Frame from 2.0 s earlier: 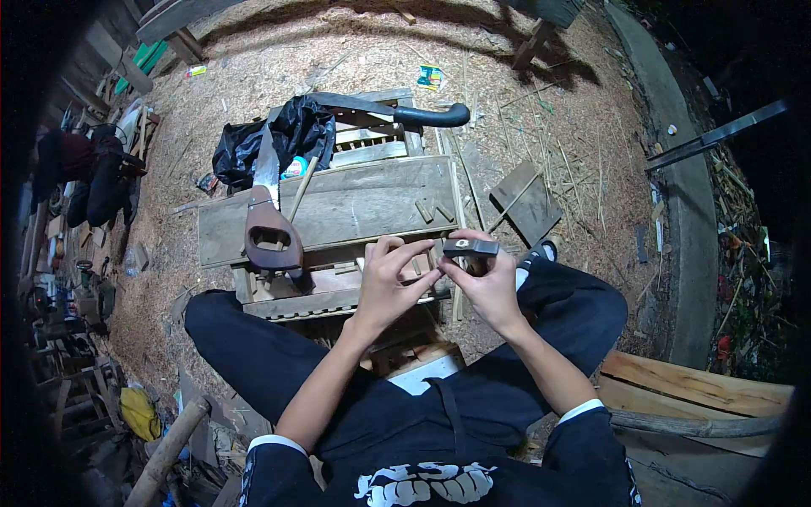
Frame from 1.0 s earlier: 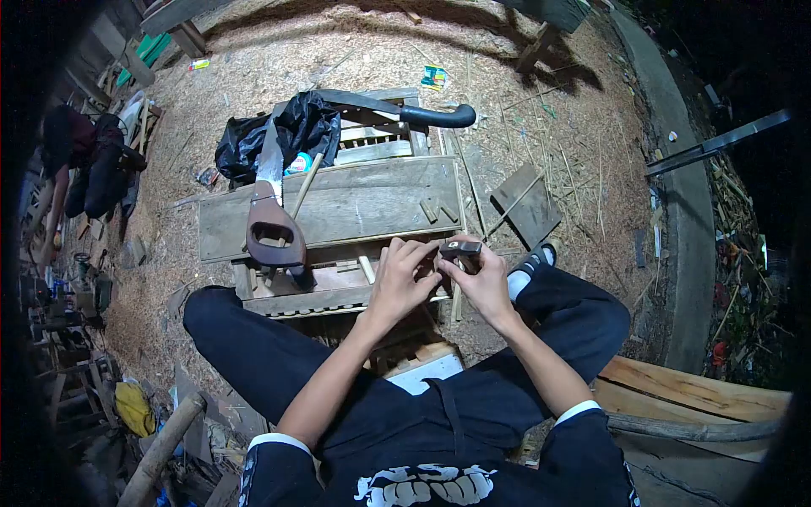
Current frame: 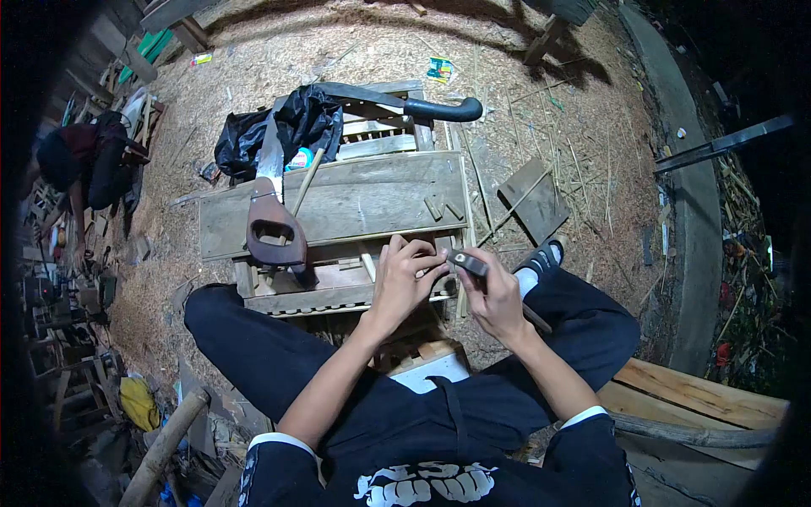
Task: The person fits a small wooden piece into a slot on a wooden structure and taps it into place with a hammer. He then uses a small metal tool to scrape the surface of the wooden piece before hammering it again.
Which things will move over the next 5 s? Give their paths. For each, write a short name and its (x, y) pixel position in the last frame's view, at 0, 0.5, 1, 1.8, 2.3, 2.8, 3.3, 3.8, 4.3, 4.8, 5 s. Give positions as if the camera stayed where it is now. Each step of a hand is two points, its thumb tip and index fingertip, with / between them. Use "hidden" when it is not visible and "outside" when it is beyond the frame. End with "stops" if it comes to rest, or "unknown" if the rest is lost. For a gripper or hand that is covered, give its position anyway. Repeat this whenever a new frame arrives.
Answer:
small hammer with wooden handle: (468, 264) (472, 246) (468, 249) (470, 253) (476, 255) (475, 258) (473, 255) (471, 257) (472, 253) (479, 248) (478, 244)
small flat wooden piece: (445, 259) (449, 259) (447, 261) (448, 261) (447, 261) (447, 260) (448, 261) (447, 261) (447, 256) (446, 248) (441, 241)
left hand: (444, 267)/(443, 255) (442, 266)/(442, 253) (441, 267)/(441, 255) (442, 264)/(439, 256) (439, 264)/(437, 253) (439, 265)/(436, 254) (439, 265)/(438, 255) (440, 264)/(437, 255) (443, 262)/(441, 250) (438, 256)/(436, 246) (435, 257)/(433, 241)
right hand: (456, 269)/(462, 247) (464, 251)/(469, 233) (455, 254)/(463, 237) (460, 258)/(467, 241) (465, 258)/(474, 241) (461, 262)/(466, 243) (461, 259)/(469, 240) (459, 261)/(469, 242) (455, 260)/(469, 235) (446, 262)/(445, 252) (444, 255)/(444, 243)

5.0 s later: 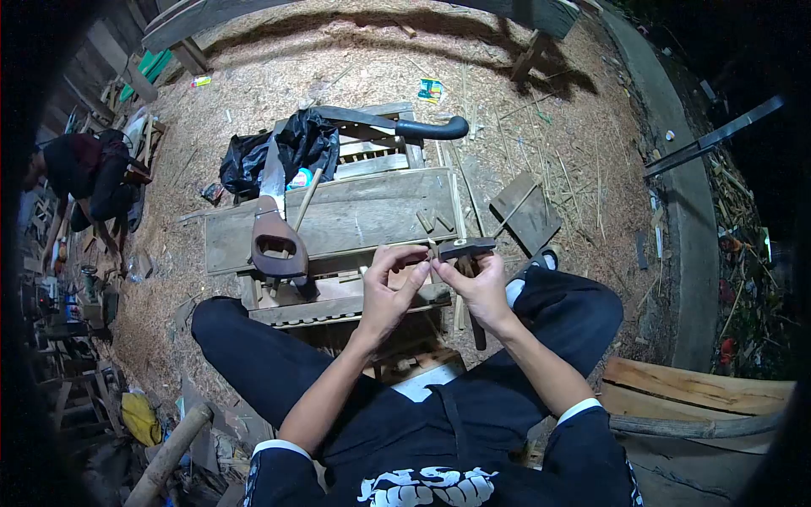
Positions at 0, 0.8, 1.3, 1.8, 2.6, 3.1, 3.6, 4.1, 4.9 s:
small hammer with wooden handle: (466, 251) (441, 251) (431, 254) (435, 256) (458, 250) (469, 256) (465, 249) (467, 264) (455, 264)
small flat wooden piece: (432, 250) (410, 245) (402, 244) (404, 245) (431, 257) (447, 257) stops
left hand: (427, 264)/(425, 250) (408, 254)/(408, 243) (401, 251)/(402, 242) (402, 255)/(402, 241) (411, 248)/(409, 241) (443, 273)/(444, 260) (440, 265)/(438, 256) (443, 266)/(438, 261) (442, 269)/(438, 263)
right hand: (435, 262)/(435, 251) (414, 260)/(417, 248) (406, 263)/(409, 246) (405, 262)/(408, 246) (430, 253)/(428, 253) (461, 264)/(465, 252) (464, 264)/(468, 249) (466, 282)/(474, 263) (459, 280)/(460, 272)

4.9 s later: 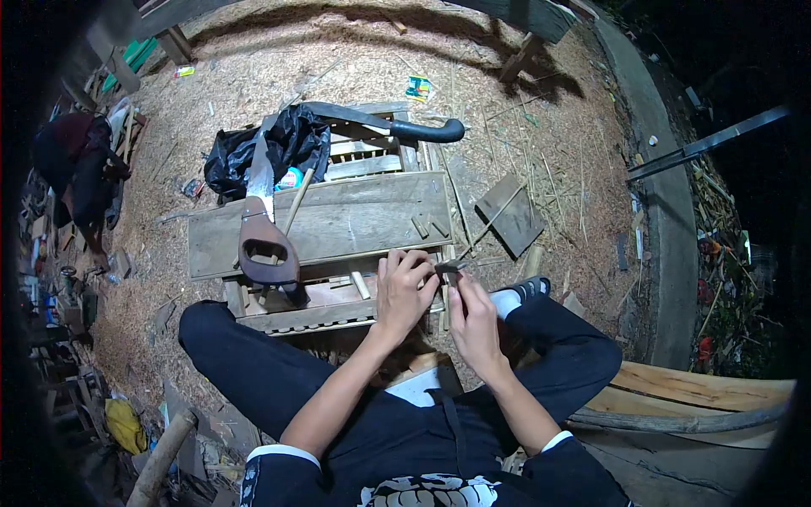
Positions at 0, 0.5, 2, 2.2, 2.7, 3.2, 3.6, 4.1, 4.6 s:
small hammer with wooden handle: (451, 271) (453, 269) (455, 268) (453, 269) (452, 268) (453, 269) (473, 265) (465, 268) (462, 268)
left hand: (436, 275)/(432, 269) (436, 275)/(432, 268) (438, 275)/(433, 269) (438, 274)/(433, 269) (438, 275)/(433, 271) (437, 274)/(433, 268) (437, 272)/(433, 268) (442, 278)/(433, 251) (438, 276)/(432, 256)
right hand: (455, 288)/(456, 279) (459, 286)/(460, 278) (459, 286)/(461, 264) (457, 288)/(459, 266) (458, 285)/(458, 267) (458, 284)/(458, 269) (466, 284)/(464, 273) (462, 282)/(461, 282) (461, 282)/(462, 270)

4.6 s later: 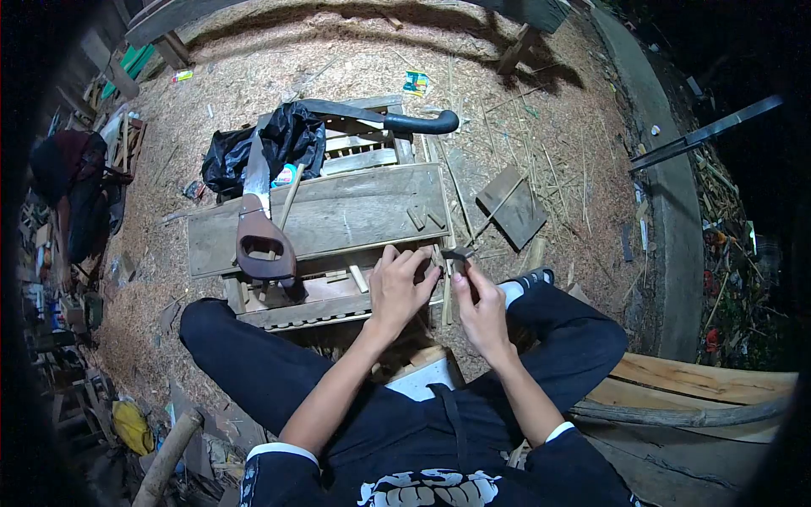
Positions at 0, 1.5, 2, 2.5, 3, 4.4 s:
right hand: (458, 273)/(459, 261) (458, 274)/(458, 258) (465, 267)/(467, 248) (460, 272)/(459, 248) (466, 269)/(466, 245) (452, 274)/(452, 253)

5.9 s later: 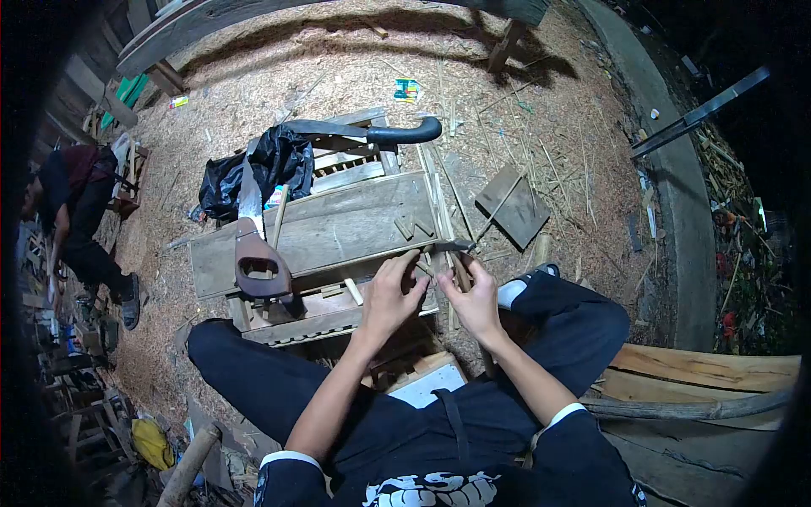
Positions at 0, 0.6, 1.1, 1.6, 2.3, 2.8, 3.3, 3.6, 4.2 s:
small hammer with wooden handle: (457, 260) (456, 258) (470, 258) (482, 273) (434, 251) (423, 241) (432, 235) (442, 233) (438, 233)
small flat wooden piece: (427, 269) (426, 268) (431, 267) (420, 274) (396, 264) (386, 253) (387, 235) (387, 229) (396, 234)
left hand: (427, 273)/(417, 251) (418, 265)/(418, 254) (415, 281)/(419, 266) (407, 292)/(412, 286) (390, 263)/(379, 247) (383, 258)/(378, 241) (382, 240)/(378, 228) (384, 234)/(380, 228) (394, 241)/(388, 227)
right hand: (441, 270)/(448, 255) (430, 271)/(441, 253) (436, 276)/(447, 246) (428, 291)/(438, 266) (400, 268)/(414, 245) (392, 253)/(405, 237) (405, 244)/(416, 230) (417, 238)/(425, 228) (416, 241)/(421, 231)

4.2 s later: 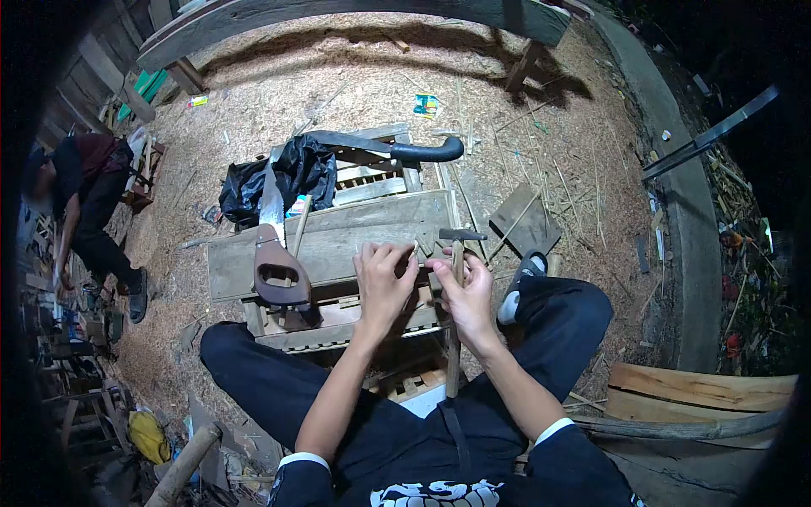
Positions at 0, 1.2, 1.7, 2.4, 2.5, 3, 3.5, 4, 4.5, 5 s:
small hammer with wooden handle: (459, 252) (455, 254) (445, 250) (425, 247) (432, 242) (427, 241) (419, 240) (421, 245) (417, 246) (433, 235)
right hand: (437, 259)/(441, 249) (439, 258)/(440, 249) (435, 258)/(434, 254) (432, 259)/(431, 243) (435, 258)/(434, 241) (433, 256)/(435, 236) (428, 253)/(428, 236) (428, 257)/(428, 238) (426, 257)/(426, 243) (434, 249)/(437, 235)

